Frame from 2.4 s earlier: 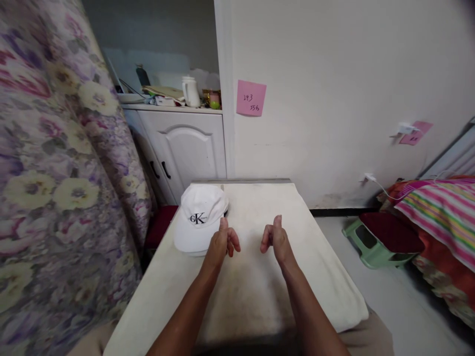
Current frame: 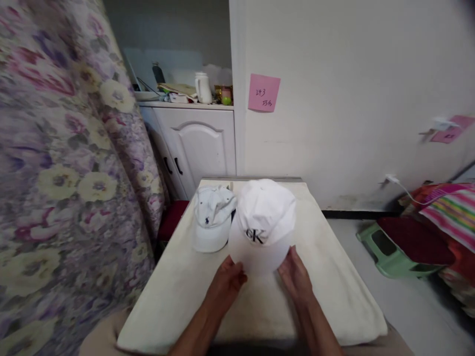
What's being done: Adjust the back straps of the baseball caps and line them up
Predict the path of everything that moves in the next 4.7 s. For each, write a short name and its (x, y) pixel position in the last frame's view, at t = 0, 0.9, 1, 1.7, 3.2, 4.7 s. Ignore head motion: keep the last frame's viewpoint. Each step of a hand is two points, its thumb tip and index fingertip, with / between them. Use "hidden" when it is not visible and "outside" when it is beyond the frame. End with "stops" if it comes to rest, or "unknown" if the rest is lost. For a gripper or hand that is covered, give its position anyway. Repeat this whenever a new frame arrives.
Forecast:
white baseball cap with black CK logo: (262, 225) (271, 269) (262, 284) (272, 311) (276, 294) (278, 335)
right hand: (292, 247)/(278, 243) (308, 259)/(298, 257) (302, 275)/(296, 275) (307, 307)/(307, 311) (304, 268)/(297, 280) (290, 296)/(291, 306)

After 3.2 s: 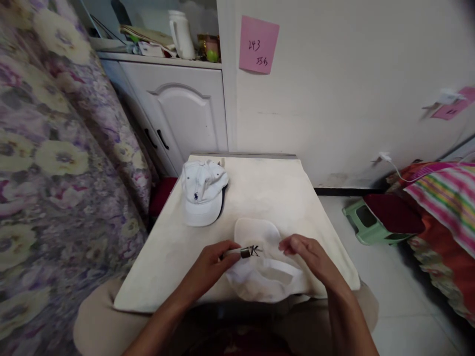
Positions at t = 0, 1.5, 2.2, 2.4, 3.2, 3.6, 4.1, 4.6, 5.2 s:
white baseball cap with black CK logo: (260, 265) (261, 287) (258, 281) (262, 273) (276, 268) (271, 268) (273, 269) (272, 272) (274, 273)
left hand: (241, 253)/(244, 257) (248, 275)/(251, 274) (246, 271)/(245, 269) (249, 258)/(248, 257) (260, 251)/(257, 252) (256, 256)/(254, 256) (257, 257)/(254, 257) (257, 258)/(254, 259) (259, 257)/(254, 262)
right hand: (290, 240)/(282, 251) (274, 266)/(274, 274) (266, 256)/(266, 263) (266, 246)/(267, 257) (276, 236)/(279, 242) (268, 243)/(271, 250) (267, 250)/(270, 257) (266, 254)/(268, 259) (263, 255)/(267, 259)

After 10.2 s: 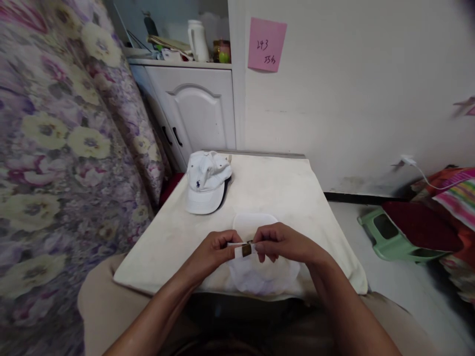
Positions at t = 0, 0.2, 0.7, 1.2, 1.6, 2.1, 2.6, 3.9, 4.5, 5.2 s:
white baseball cap with black CK logo: (261, 262) (260, 262) (259, 263) (252, 267) (254, 268) (256, 267) (255, 261) (265, 271) (250, 252) (230, 244)
left hand: (248, 249)/(241, 255) (249, 251)/(240, 258) (247, 248)/(240, 259) (236, 238)/(243, 256) (248, 256)/(245, 262) (248, 257)/(244, 264) (242, 257)/(239, 264) (217, 224)/(233, 235) (218, 201)/(238, 205) (211, 196)/(232, 195)
right hand: (255, 250)/(257, 254) (257, 250)/(258, 256) (254, 253)/(257, 258) (254, 252)/(256, 257) (254, 253)/(256, 258) (254, 253)/(256, 259) (268, 254)/(273, 258) unknown

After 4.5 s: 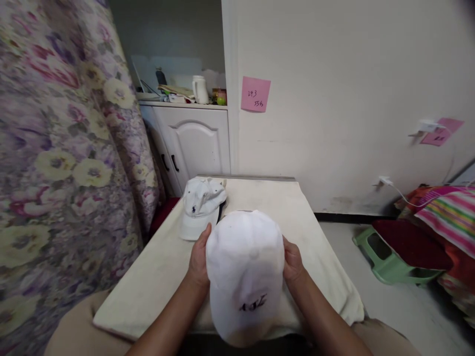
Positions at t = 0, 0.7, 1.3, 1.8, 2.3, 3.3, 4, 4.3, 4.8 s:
white baseball cap with black CK logo: (246, 275) (227, 269) (236, 263) (252, 242) (252, 182) (253, 196) stops
left hand: (215, 226)/(235, 230) (210, 222)/(228, 220) (216, 225)/(242, 233) (217, 236)/(227, 243) (225, 249)/(228, 257) (226, 251)/(227, 258) (225, 251)/(227, 258) (225, 250)/(225, 254) (196, 250)/(192, 246)
right hand: (276, 240)/(268, 234) (263, 258)/(252, 257) (261, 291)/(249, 271) (270, 271)/(266, 252) (258, 202)/(260, 192) (261, 208)/(266, 203) (263, 217)/(265, 214) (266, 254)/(262, 247) (269, 265)/(264, 257)

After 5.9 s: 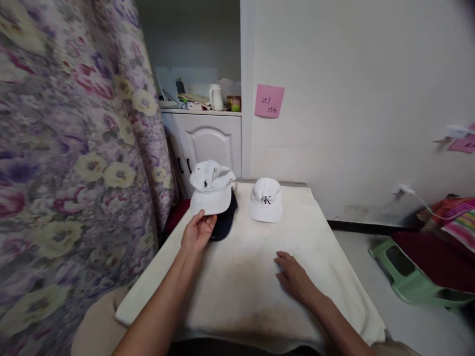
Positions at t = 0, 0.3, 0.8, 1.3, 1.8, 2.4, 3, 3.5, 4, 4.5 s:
pale blue baseball cap with small polo logo: (212, 187) (234, 201) (287, 253) (281, 265) (280, 286) (272, 308) (266, 311) (273, 285) (273, 290) (267, 289)
left hand: (206, 212)/(203, 205) (238, 244)/(234, 236) (274, 287)/(277, 278) (247, 232)/(256, 230) (249, 262)/(251, 263) (244, 259)/(243, 270) (241, 262)/(235, 279) (254, 255)/(254, 263) (253, 268)/(253, 275) (254, 268)/(254, 276)
right hand: (283, 276)/(274, 262) (282, 255)/(276, 243) (311, 241)/(301, 233) (324, 248)/(305, 240) (332, 292)/(312, 276) (310, 272)/(297, 285) (275, 275)/(273, 266) (296, 242)/(293, 258) (296, 258)/(293, 261) (286, 242)/(280, 247)

